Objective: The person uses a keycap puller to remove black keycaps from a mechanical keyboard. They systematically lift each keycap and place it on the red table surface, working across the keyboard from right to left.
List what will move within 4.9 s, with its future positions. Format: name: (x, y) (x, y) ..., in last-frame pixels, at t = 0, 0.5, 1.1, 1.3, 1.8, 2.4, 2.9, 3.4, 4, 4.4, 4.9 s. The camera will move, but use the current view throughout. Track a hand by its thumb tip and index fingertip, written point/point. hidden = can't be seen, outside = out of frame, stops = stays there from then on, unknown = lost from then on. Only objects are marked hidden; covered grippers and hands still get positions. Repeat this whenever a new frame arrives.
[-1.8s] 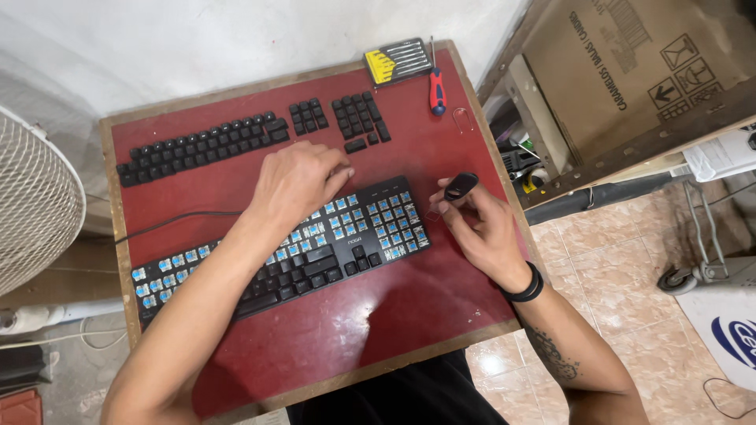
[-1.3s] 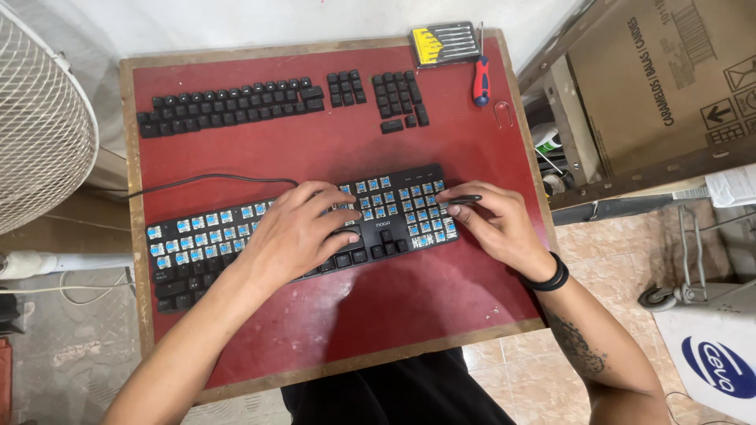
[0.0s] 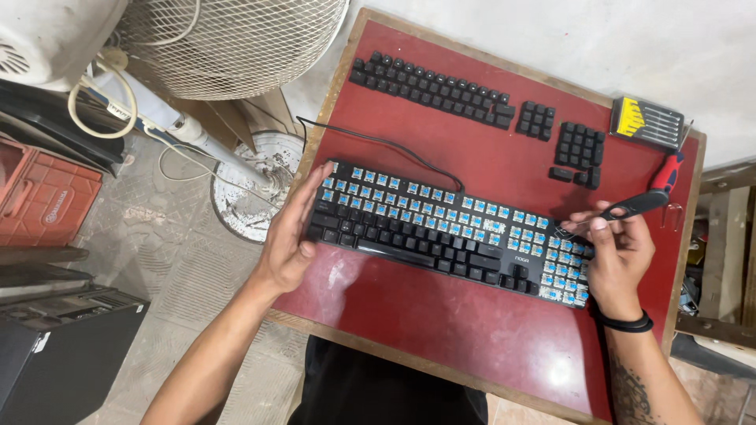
black-handled wire keycap puller: (614, 213) (613, 210) (605, 197) (607, 198) (609, 197) (606, 208) (588, 233) (555, 261) (554, 269) (582, 258) (618, 244)
black square keycap: (521, 272) (521, 272) (521, 272) (521, 272) (521, 272) (521, 272) (521, 272) (521, 271) (521, 270) (536, 265) (546, 244)
left hand: (305, 249)/(316, 170) (334, 261)/(338, 181) (367, 241)/(359, 188) (369, 239)/(361, 190) (375, 242)/(366, 191) (475, 261)/(473, 234) (514, 235)/(508, 228) (506, 239)/(503, 228) (495, 259)/(505, 233) (496, 258)/(504, 234) (545, 250)/(542, 238)
right hand: (596, 220)/(599, 214) (594, 215)/(596, 209) (594, 206)/(593, 189) (595, 207)/(593, 189) (598, 208)/(595, 191) (592, 218)/(586, 200) (576, 241)/(582, 222) (544, 269)/(542, 254) (549, 267)/(534, 265) (566, 262)/(555, 258) (602, 243)/(597, 234)

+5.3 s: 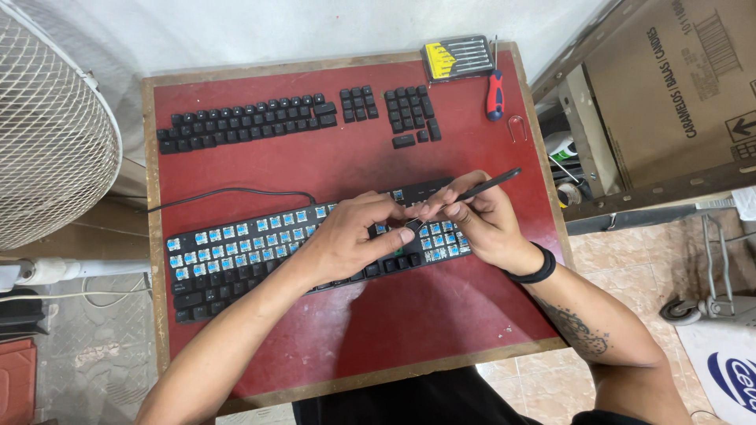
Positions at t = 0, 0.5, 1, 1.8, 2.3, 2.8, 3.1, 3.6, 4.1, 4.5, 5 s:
black-handled wire keycap puller: (463, 197) (466, 199) (472, 189) (466, 181) (475, 155) (471, 161) (469, 163) (477, 161) (472, 163) (464, 166) (446, 179)
black square keycap: (412, 223) (409, 222) (414, 213) (415, 215) (426, 181) (425, 188) (425, 191) (430, 188) (427, 190) (423, 193) hidden
blue keyboard switch: (401, 217) (403, 216) (406, 216) (404, 219) (394, 233) (395, 240) (397, 248) stops
left hand: (411, 235)/(408, 227) (405, 229)/(412, 230) (410, 224)/(404, 212) (413, 217)/(401, 215) (394, 225)/(395, 223) (390, 242)/(388, 235) (394, 247)/(388, 248) (387, 234)/(382, 244) (400, 241)/(387, 242) (385, 240)/(378, 223) (418, 208)/(409, 207)
right hand: (448, 204)/(443, 199) (454, 203)/(453, 196) (461, 195)/(458, 187) (457, 186)/(455, 178) (468, 161)/(465, 153) (461, 165)/(457, 159) (462, 168)/(458, 162) (465, 168)/(462, 159) (461, 170)/(457, 161) (455, 175)/(452, 166) (436, 191)/(430, 180)

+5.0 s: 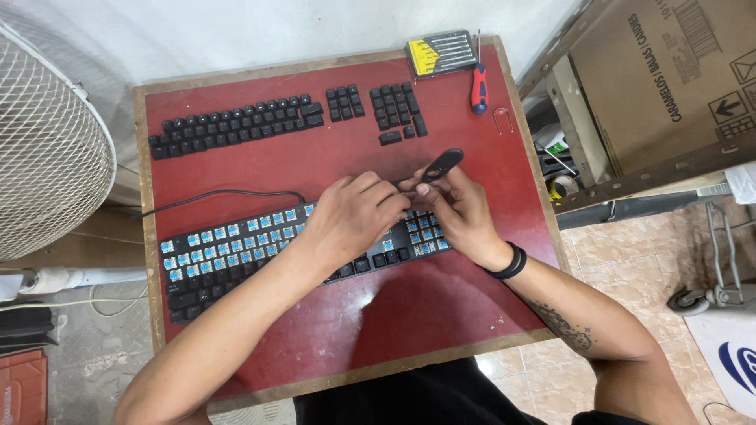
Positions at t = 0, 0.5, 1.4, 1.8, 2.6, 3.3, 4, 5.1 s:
black-handled wire keycap puller: (430, 175) (432, 167) (439, 164) (439, 163) (458, 156) (457, 156) (456, 157) (415, 214)
black square keycap: hidden hidden (406, 189) (398, 194) (372, 159) (353, 134) (353, 128) (349, 128)
left hand: (404, 204)/(395, 204) (402, 195)/(391, 199) (395, 191)/(403, 180) (392, 193)/(394, 183) (340, 148)/(343, 148) (350, 141)/(348, 136) (348, 136)/(350, 128) (378, 273)/(374, 252)
right hand: (421, 186)/(415, 176) (423, 177)/(417, 165) (428, 173)/(427, 160) (429, 172)/(428, 161) (445, 167)/(443, 155) (445, 168)/(442, 156) (443, 168)/(441, 156) (411, 224)/(405, 208)

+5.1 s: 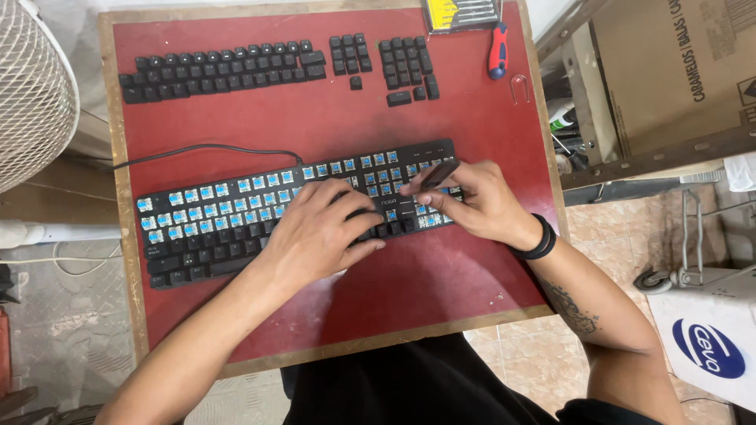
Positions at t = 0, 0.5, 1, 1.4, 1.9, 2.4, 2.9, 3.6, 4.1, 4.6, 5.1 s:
black-handled wire keycap puller: (428, 182) (428, 215) (434, 217) (448, 183) (444, 173) (463, 159) (495, 132) stops
black square keycap: (409, 224) (409, 224) (407, 225) (410, 212) (419, 203) (427, 194) (400, 152) (368, 100) (369, 95) stops
left hand: (380, 243)/(377, 221) (376, 241)/(374, 221) (376, 241)/(376, 222) (395, 238)/(392, 217) (423, 210)/(417, 203) (430, 204)/(422, 190) (379, 152)/(378, 157) (361, 108)/(361, 103) (357, 103)/(357, 77) (359, 104)/(359, 91) (363, 100)/(363, 95)
right hand: (422, 192)/(418, 175) (410, 221)/(403, 215) (424, 218)/(412, 220) (439, 195)/(431, 189) (437, 190)/(431, 180) (446, 173)/(445, 158) (478, 145)/(477, 131) stops

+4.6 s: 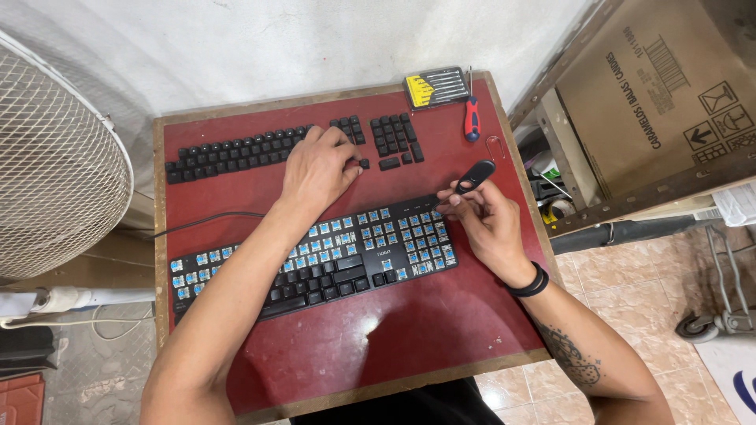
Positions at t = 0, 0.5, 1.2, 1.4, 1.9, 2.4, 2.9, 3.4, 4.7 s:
black-handled wire keycap puller: (465, 184) (465, 184) (466, 184) (467, 184) (466, 184) (467, 184) (467, 184) (467, 187) (404, 264)
left hand: (355, 171)/(354, 161) (358, 168)/(357, 164) (358, 170)/(358, 153) (359, 169)/(360, 162) (353, 170)/(354, 152) (355, 170)/(356, 154) (357, 169)/(356, 163) (350, 171)/(353, 160) (365, 292)/(363, 270)
right hand: (452, 197)/(452, 184) (453, 196)/(451, 183) (454, 196)/(452, 184) (454, 196)/(453, 184) (454, 197)/(453, 184) (455, 196)/(454, 184) (455, 196)/(454, 184) (455, 197)/(453, 185) (388, 267)/(381, 266)

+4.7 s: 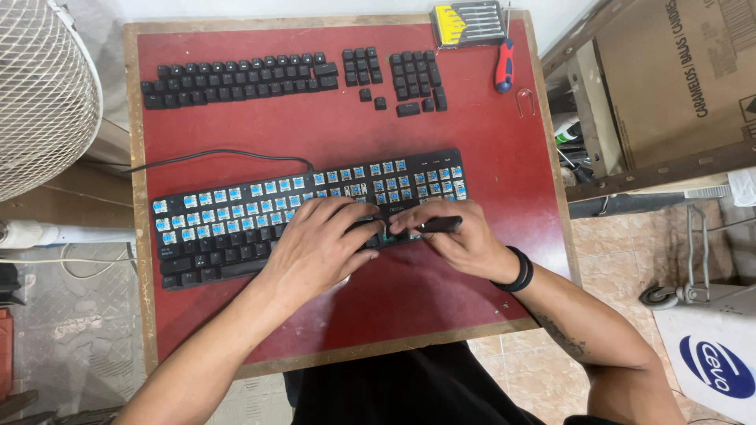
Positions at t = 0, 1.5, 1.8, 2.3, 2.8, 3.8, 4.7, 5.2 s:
black-handled wire keycap puller: (430, 226) (467, 186) (461, 185) (447, 177) (453, 164) (474, 155) (498, 155) (496, 157)
black square keycap: (387, 236) (419, 213) (415, 209) (417, 203) (421, 194) (430, 181) (351, 125) (353, 113)
left hand: (378, 252)/(377, 228) (389, 246)/(381, 228) (392, 235)/(376, 242) (414, 224)/(409, 217) (416, 211)/(408, 202) (434, 191)/(426, 188) (345, 131)/(349, 121) (346, 120)/(349, 110)
right hand: (411, 227)/(403, 226) (456, 193)/(455, 183) (452, 193)/(450, 184) (435, 193)/(432, 181) (436, 183)/(436, 168) (460, 166)/(462, 151) (478, 164)/(481, 149) (476, 167)/(479, 152)

